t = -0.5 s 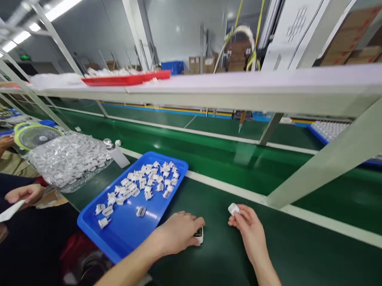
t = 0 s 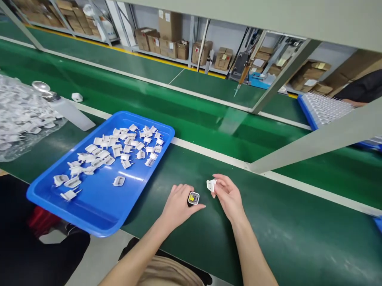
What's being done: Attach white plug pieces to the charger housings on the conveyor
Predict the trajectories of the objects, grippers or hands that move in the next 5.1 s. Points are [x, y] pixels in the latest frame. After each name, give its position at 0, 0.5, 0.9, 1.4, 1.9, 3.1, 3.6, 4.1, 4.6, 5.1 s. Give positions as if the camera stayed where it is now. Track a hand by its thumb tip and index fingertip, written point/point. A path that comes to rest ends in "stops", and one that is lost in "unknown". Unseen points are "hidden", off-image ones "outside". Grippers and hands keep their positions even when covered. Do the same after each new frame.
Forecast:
white two-pin plug piece: [211, 185] [194, 196] [198, 190] [193, 196] [192, 196] [187, 199] [185, 203] [181, 205] [184, 203] [189, 203]
white charger housing: [193, 199] [192, 198] [192, 195] [188, 196] [187, 196] [179, 197] [169, 207] [164, 215] [172, 207] [179, 204]
left hand: [200, 204]/[194, 195] [196, 201]/[195, 197] [196, 204]/[195, 186] [190, 203]/[197, 190] [190, 203]/[198, 188] [193, 202]/[197, 184] [191, 207]/[196, 187] [195, 206]/[194, 197] [191, 207]/[197, 202] [194, 207]/[198, 199]
right hand: [213, 184]/[212, 177] [198, 196]/[194, 196] [200, 192]/[199, 191] [196, 196]/[192, 196] [197, 196]/[193, 197] [196, 199]/[187, 199] [192, 201]/[188, 203] [185, 203]/[187, 209] [188, 202]/[190, 207] [192, 204]/[192, 204]

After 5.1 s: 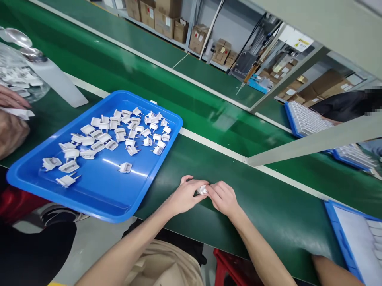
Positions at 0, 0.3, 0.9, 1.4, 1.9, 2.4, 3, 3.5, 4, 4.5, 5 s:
white two-pin plug piece: [203, 190] [216, 183] [214, 187] [208, 188] [200, 191] [218, 186] stops
white charger housing: [200, 191] [202, 189] [203, 193] [203, 193] [200, 195] [203, 192] [205, 192] [206, 195] [204, 194] [209, 189] [199, 193]
left hand: [205, 194]/[209, 187] [204, 196]/[207, 183] [204, 197]/[206, 190] [203, 196]/[205, 189] [204, 195]/[205, 189] [204, 195]/[204, 191] [207, 199]/[207, 189] [208, 203]/[205, 185] [205, 200]/[202, 186] [186, 187]/[185, 173] [176, 182]/[177, 176]
right hand: [206, 191]/[203, 191] [215, 182]/[213, 176] [213, 190]/[212, 184] [208, 191]/[205, 187] [207, 192]/[200, 191] [221, 186]/[218, 183] [220, 190]/[218, 182] [208, 203]/[208, 187] [204, 199]/[204, 187] [206, 194]/[206, 181] [199, 196]/[197, 182]

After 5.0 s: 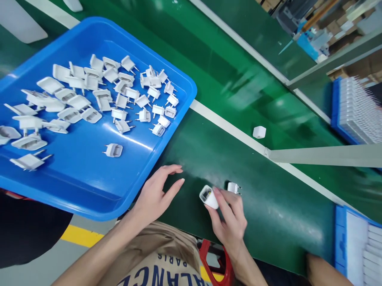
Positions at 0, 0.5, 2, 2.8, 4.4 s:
white two-pin plug piece: [233, 188] [233, 188] [227, 191] [201, 193] [280, 206]
white charger housing: [208, 196] [206, 198] [199, 188] [199, 194] [270, 202]
white charger housing: [259, 132] [259, 132] [259, 132] [259, 132] [355, 210]
left hand: [180, 180]/[182, 171] [204, 206]/[212, 197] [197, 197]/[215, 199] [194, 193]/[201, 189] [242, 204]/[241, 185]
right hand: [207, 197]/[209, 185] [205, 206]/[211, 189] [228, 195]/[233, 188] [200, 195]/[197, 192] [347, 210]/[363, 202]

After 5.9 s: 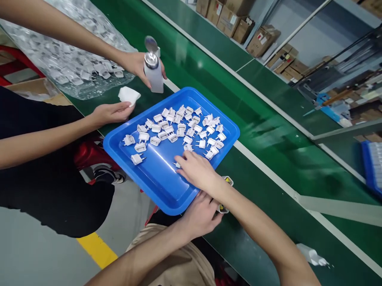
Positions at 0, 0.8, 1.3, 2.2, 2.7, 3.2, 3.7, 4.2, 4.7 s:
white charger housing: [223, 207] [231, 211] [239, 214] [236, 213] [231, 217] [235, 219] [234, 215] [235, 231] [235, 226]
white two-pin plug piece: [178, 164] [253, 238] [255, 235] [237, 225] [232, 218] [234, 223] [235, 222] [241, 237] [242, 236]
left hand: [220, 211]/[225, 196] [232, 219]/[229, 204] [239, 223]/[235, 212] [236, 219]/[235, 211] [231, 225]/[239, 212] [230, 219]/[242, 220] [230, 218]/[241, 219] [238, 239]/[242, 225] [235, 237]/[241, 224]
right hand: [179, 168]/[175, 162] [253, 232]/[253, 233] [257, 228]/[255, 225] [238, 220]/[236, 223] [239, 221]/[236, 226] [247, 230]/[248, 221] [238, 224]/[239, 220] [244, 233]/[243, 233] [247, 236]/[250, 232]

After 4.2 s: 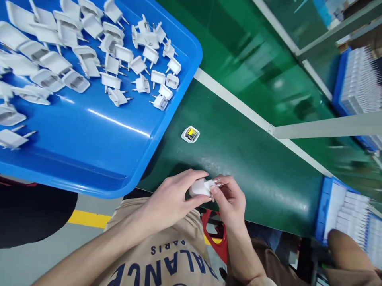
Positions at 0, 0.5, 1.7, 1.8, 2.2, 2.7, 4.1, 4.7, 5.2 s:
white charger housing: [199, 188] [196, 188] [185, 201] [186, 201] [188, 195] [186, 201] [191, 208] [188, 212] [183, 246]
white two-pin plug piece: [211, 186] [211, 184] [218, 197] [219, 198] [234, 192] [255, 183] [242, 182] [229, 186] [225, 207]
left hand: [205, 193]/[209, 177] [202, 191]/[208, 177] [202, 198]/[213, 190] [201, 196]/[211, 189] [207, 198]/[213, 183] [216, 207]/[218, 179] [214, 203]/[225, 178] [217, 211]/[234, 190] [211, 234]/[226, 216]
right hand: [211, 185]/[211, 185] [213, 187]/[215, 184] [215, 197]/[214, 201] [217, 198]/[216, 202] [224, 194]/[223, 196] [240, 191]/[234, 184] [223, 194]/[225, 181] [212, 209]/[211, 190] [218, 249]/[221, 215]

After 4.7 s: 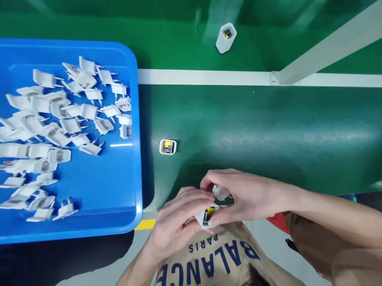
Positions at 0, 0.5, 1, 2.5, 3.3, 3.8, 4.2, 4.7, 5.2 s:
white charger housing: [168, 147] [168, 147] [168, 147] [168, 147] [180, 157] [184, 170] [184, 170] [184, 170] [192, 178]
white charger housing: [207, 216] [206, 254] [201, 263] [218, 167] [374, 115] [374, 115] [374, 115] [374, 115] hidden
white two-pin plug piece: [221, 191] [222, 217] [216, 217] [218, 170] outside outside outside outside hidden
white charger housing: [226, 37] [226, 37] [226, 37] [226, 37] outside [331, 86] [264, 128] [209, 163] [209, 163]
white two-pin plug piece: [65, 211] [65, 211] [65, 211] [65, 211] [65, 211] [65, 211] [44, 213] [204, 204] [201, 189]
left hand: [215, 224]/[218, 202] [213, 254]/[221, 232] unknown
right hand: [209, 224]/[205, 200] [222, 270]/[220, 228] [216, 260]/[211, 217] [209, 182]/[212, 186] outside unknown

